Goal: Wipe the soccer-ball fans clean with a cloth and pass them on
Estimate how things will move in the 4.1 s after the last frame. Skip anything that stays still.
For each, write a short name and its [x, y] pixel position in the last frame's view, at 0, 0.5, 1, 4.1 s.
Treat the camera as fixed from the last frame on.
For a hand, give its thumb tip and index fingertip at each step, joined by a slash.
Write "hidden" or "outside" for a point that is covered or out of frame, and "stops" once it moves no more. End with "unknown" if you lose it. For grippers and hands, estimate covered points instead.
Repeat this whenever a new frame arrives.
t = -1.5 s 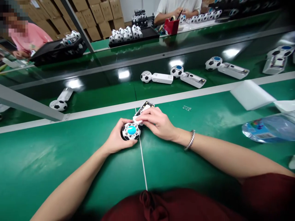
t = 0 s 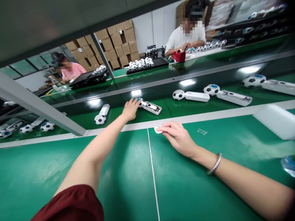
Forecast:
small white cloth: [158, 130] [161, 123] [151, 138] [163, 123]
soccer-ball fan: [148, 106] [240, 92] stops
soccer-ball fan: [102, 115] [113, 117] [151, 144] [154, 101]
soccer-ball fan: [50, 125] [50, 125] [50, 125] [85, 112]
left hand: [132, 114]/[140, 102] [116, 127]/[112, 117] [149, 161]/[144, 142] [98, 116]/[95, 113]
right hand: [163, 133]/[157, 131] [162, 125]/[158, 123] [156, 139]/[150, 139] [166, 124]/[161, 123]

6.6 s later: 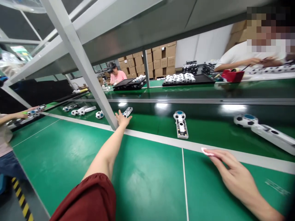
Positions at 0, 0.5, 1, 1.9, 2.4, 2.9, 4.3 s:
small white cloth: [206, 152] [207, 151] [193, 165] [214, 151] [201, 146] [208, 149] [208, 151]
soccer-ball fan: [126, 114] [157, 127] [195, 166] [196, 168] [226, 153] [267, 132] [267, 132]
soccer-ball fan: [101, 114] [101, 114] [101, 114] [101, 114] [101, 114] [101, 114] [168, 146]
left hand: [131, 117]/[120, 112] [147, 135]/[144, 125] [181, 178]/[183, 161] [182, 179]/[186, 163] unknown
right hand: [210, 158]/[205, 153] [213, 157]/[206, 153] [200, 170]/[191, 166] [222, 157]/[212, 151] [208, 151]/[199, 145] [212, 153]/[204, 149] [214, 157]/[206, 152]

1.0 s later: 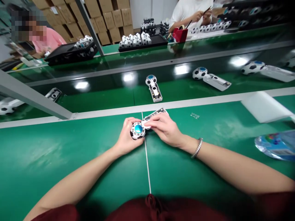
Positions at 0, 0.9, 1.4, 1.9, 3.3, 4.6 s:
small white cloth: [146, 124] [159, 106] [153, 106] [158, 106] [158, 108] [158, 109]
soccer-ball fan: [145, 125] [149, 126] [167, 104] [192, 77] stops
soccer-ball fan: [52, 96] [52, 96] [52, 96] [52, 96] [125, 115] [143, 120]
right hand: [151, 126]/[145, 125] [165, 109]/[158, 107] [158, 108]/[152, 106] [161, 108]/[156, 107] [162, 111]/[156, 110] [162, 111]/[156, 109]

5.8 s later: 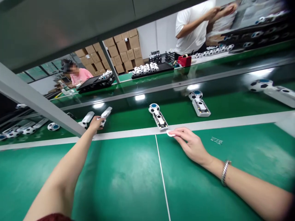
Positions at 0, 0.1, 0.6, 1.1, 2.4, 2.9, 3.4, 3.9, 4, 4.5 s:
small white cloth: [171, 133] [170, 132] [160, 155] [158, 154] [166, 143] [166, 143] [166, 141] [157, 158] [155, 168] [163, 150]
soccer-ball fan: [104, 117] [111, 121] [159, 160] [160, 159] [152, 148] [178, 118] stops
soccer-ball fan: [86, 120] [86, 120] [86, 120] [86, 120] [86, 120] [86, 120] [132, 132] [165, 157] stops
left hand: [104, 118]/[104, 118] [107, 122]/[110, 123] [144, 149]/[149, 151] [145, 148]/[152, 151] [140, 153]/[142, 140] [132, 122]/[137, 108] [132, 145]/[128, 130] [157, 174]/[153, 153] stops
right hand: [175, 136]/[169, 133] [175, 136]/[169, 134] [166, 156]/[159, 155] [165, 154]/[158, 153] [171, 147]/[164, 145] [172, 146]/[164, 145] [171, 145]/[164, 143] [164, 159]/[157, 159] [160, 166]/[154, 165] [171, 151]/[163, 151]

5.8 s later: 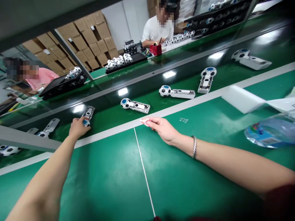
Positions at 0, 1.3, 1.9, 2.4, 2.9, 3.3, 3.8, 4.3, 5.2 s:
small white cloth: [144, 122] [140, 134] [142, 127] [140, 130] [142, 129] [137, 139] [133, 149] [142, 127] [143, 125]
soccer-ball fan: [87, 117] [134, 149] [119, 117] [172, 95] stops
soccer-ball fan: [48, 128] [48, 128] [48, 128] [66, 124] [86, 122] [127, 154] [129, 153] [132, 151] [122, 108]
left hand: [91, 127]/[89, 121] [140, 162]/[135, 144] [113, 113]/[122, 109] [92, 122]/[84, 111] [100, 130]/[92, 123] [132, 164]/[129, 147] [134, 163]/[131, 147] [133, 163]/[130, 146] [118, 115]/[121, 103]
right hand: [145, 123]/[141, 121] [146, 134]/[141, 134] [147, 129]/[142, 130] [146, 132]/[141, 132] [147, 131]/[142, 132] [143, 140]/[138, 140] [138, 149]/[134, 152] [147, 129]/[141, 129] [147, 127]/[142, 126]

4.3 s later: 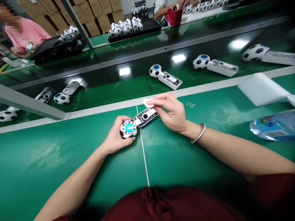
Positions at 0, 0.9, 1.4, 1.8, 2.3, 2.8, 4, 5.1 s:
small white cloth: [148, 103] [149, 101] [146, 102] [147, 103] [131, 130] [144, 106] [146, 103] [145, 106]
soccer-ball fan: [137, 123] [128, 78] [138, 79] stops
soccer-ball fan: [66, 93] [66, 93] [98, 101] [128, 109] [141, 118] [140, 121] [141, 80] [141, 80]
soccer-ball fan: [43, 97] [43, 97] [43, 97] [43, 97] [43, 97] [43, 97] [93, 91] [138, 124]
left hand: [132, 137]/[131, 121] [120, 91]/[124, 77] unknown
right hand: [154, 105]/[147, 104] [153, 104]/[148, 103] [149, 105]/[145, 103] [150, 106]/[145, 104] [136, 128]/[131, 130] [151, 107]/[143, 107] [151, 105]/[145, 104] [152, 108]/[143, 108]

